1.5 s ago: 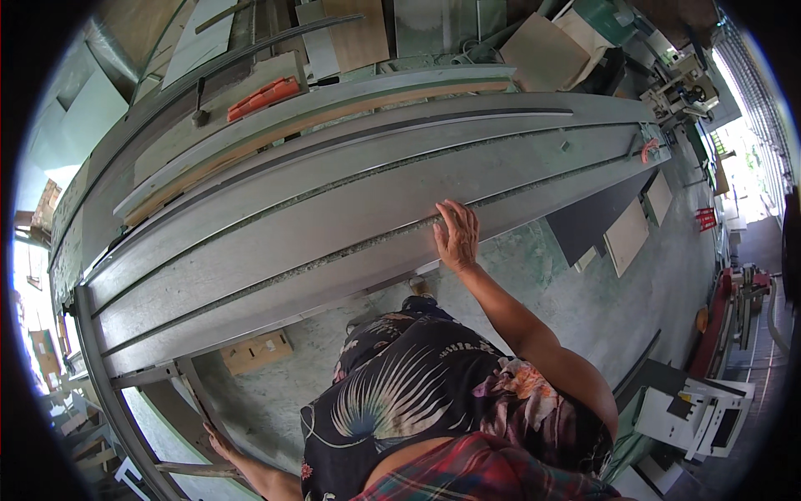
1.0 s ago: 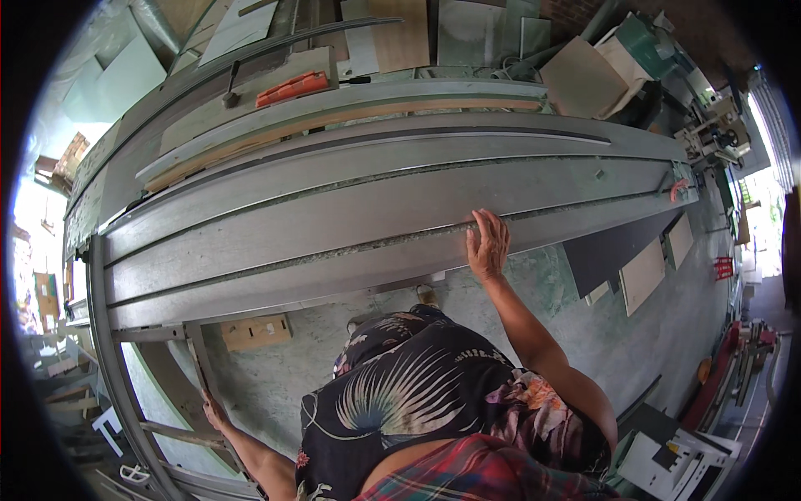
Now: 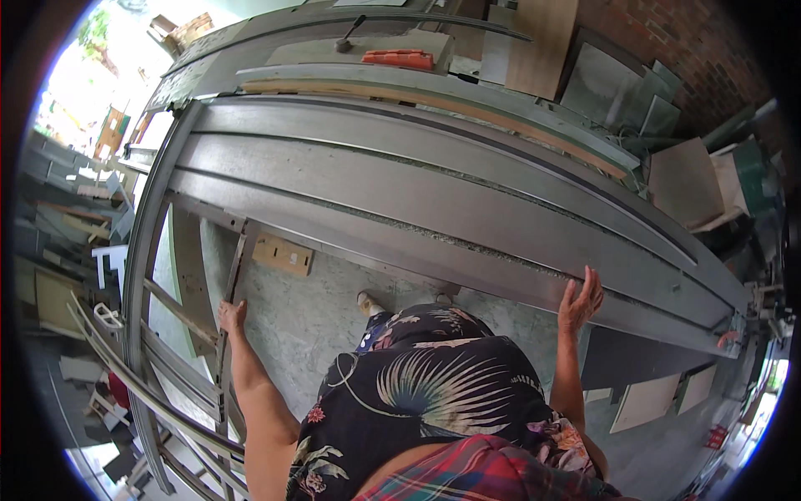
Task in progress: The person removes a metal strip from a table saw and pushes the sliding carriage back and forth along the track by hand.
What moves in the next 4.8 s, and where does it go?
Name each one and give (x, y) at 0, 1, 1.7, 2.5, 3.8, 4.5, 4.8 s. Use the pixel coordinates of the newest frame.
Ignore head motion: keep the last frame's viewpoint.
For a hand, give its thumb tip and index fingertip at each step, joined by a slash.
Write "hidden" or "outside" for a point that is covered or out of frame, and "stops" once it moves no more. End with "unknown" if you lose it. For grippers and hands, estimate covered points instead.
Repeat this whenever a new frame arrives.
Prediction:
metal sliding saw carriage: (398, 192) (386, 198) (352, 190) (365, 180) (341, 167) (330, 174) (325, 176)
long thin dark metal strip: (444, 128) (444, 128) (444, 128) (444, 128) (402, 117) stops
left hand: (242, 302)/(221, 302) (261, 305)/(238, 300) (258, 306)/(235, 301) (272, 309)/(240, 303) (283, 293)/(248, 287) unknown
right hand: (571, 282)/(587, 268) (595, 273)/(606, 264) (593, 272)/(605, 265) (553, 204)/(562, 182) (536, 167)/(535, 156) (523, 158)/(523, 148) (523, 158)/(523, 148)

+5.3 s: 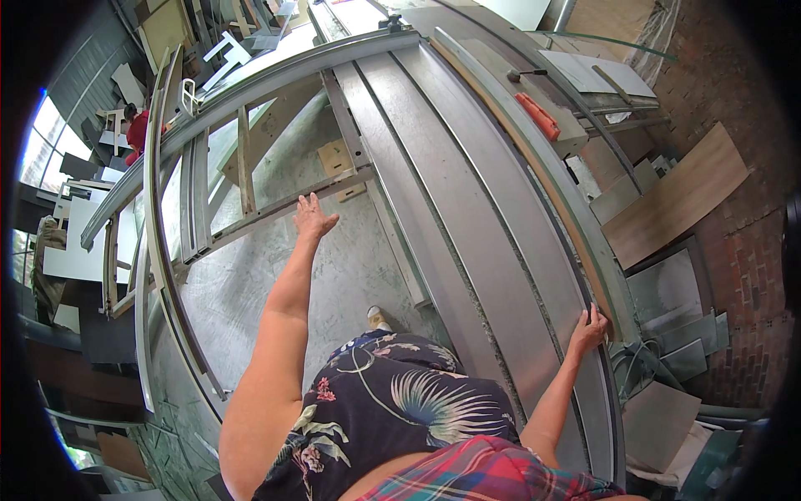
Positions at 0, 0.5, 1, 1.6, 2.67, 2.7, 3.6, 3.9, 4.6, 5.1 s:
metal sliding saw carriage: (456, 209) (474, 239) (474, 239) (499, 257) (456, 210) (453, 206) (407, 158) (415, 165) (435, 181) (448, 192)
long thin dark metal strip: (541, 194) (541, 192) (554, 215) (554, 219) (538, 196) (536, 193) (529, 172) (529, 172) (535, 187) (538, 191)
left hand: (334, 218)/(310, 193) (343, 216)/(315, 199) (411, 232)/(380, 221) (426, 239)/(393, 230) (319, 204)/(289, 182) (314, 206)/(285, 184) (321, 218)/(292, 192) unknown
right hand: (585, 312)/(593, 304) (586, 314)/(599, 305) (603, 390)/(615, 386) (604, 385)/(609, 382) (594, 360)/(601, 356) (594, 358)/(601, 354) (590, 336)/(597, 332) stops

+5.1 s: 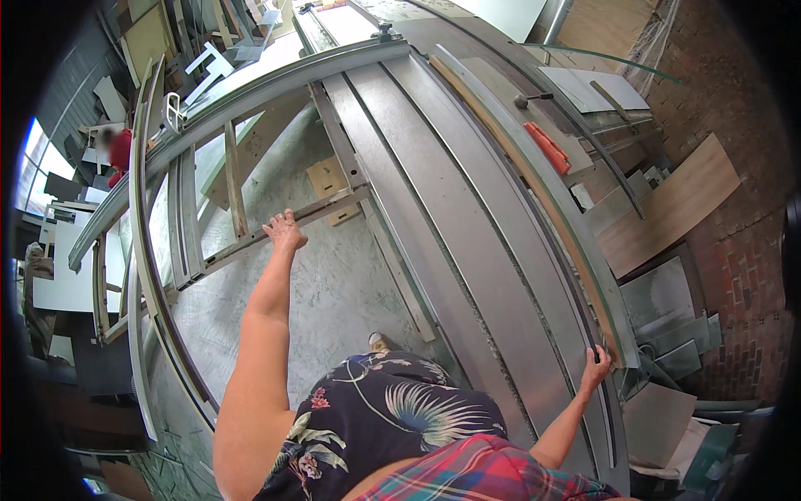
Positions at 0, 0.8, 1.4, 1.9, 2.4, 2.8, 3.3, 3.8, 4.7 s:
metal sliding saw carriage: (458, 219) (454, 205) (446, 188) stops
long thin dark metal strip: (536, 208) (531, 193) (514, 172) (517, 166) (517, 167) (520, 171) (522, 168) stops
right hand: (590, 350)/(597, 347) (592, 349)/(600, 343) (587, 328)/(595, 325) (589, 325)/(596, 322) (588, 324)/(594, 322) (586, 320)/(592, 318) (590, 312)/(599, 307) (589, 311)/(596, 306) (590, 300)/(596, 293)

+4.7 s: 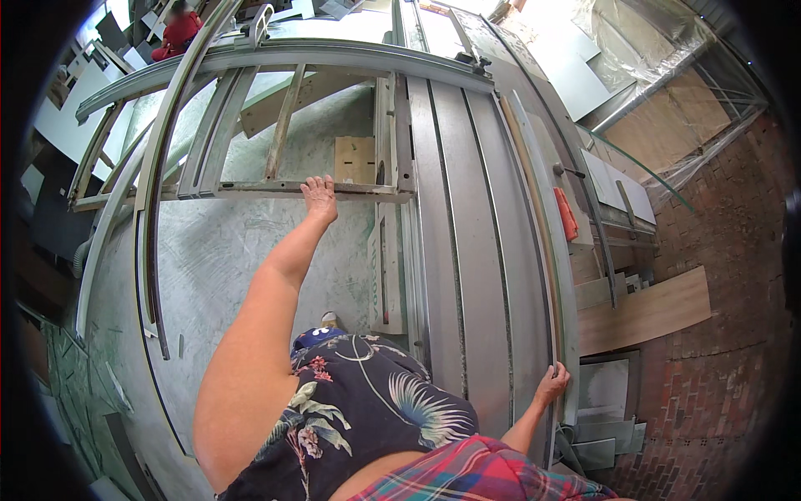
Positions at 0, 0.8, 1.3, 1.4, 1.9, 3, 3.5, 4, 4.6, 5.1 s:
metal sliding saw carriage: (476, 227) (474, 233) (472, 236) (471, 246) (461, 276) (462, 271) (464, 261) (465, 238) (467, 229) (470, 227)
long thin dark metal strip: (542, 233) (534, 232) (536, 243) (533, 250) (533, 263) (532, 260) (533, 257) (535, 247) (536, 243) (539, 241)
right hand: (551, 368)/(557, 364) (540, 365)/(548, 360) (535, 369)/(543, 365) (534, 367)/(542, 363) (534, 366)/(544, 361) (543, 360)/(551, 357) stops

